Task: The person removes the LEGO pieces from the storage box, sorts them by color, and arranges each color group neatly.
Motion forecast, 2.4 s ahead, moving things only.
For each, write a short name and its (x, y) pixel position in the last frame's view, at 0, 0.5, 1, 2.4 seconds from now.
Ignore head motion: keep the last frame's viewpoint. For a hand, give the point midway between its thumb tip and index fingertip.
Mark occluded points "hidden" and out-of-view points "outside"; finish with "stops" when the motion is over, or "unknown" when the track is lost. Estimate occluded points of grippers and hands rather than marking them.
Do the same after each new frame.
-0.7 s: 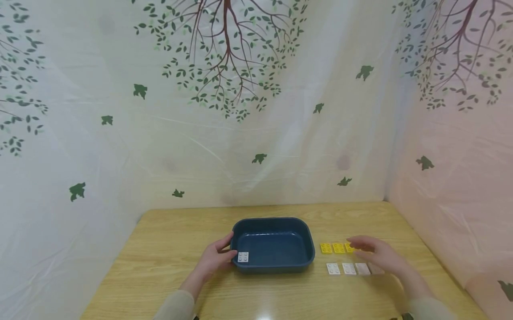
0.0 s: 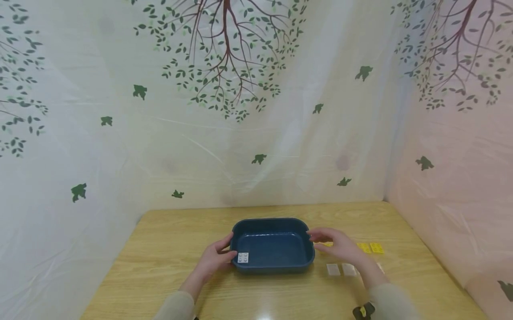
right hand: (311, 239) (284, 241) (262, 245) (242, 254)

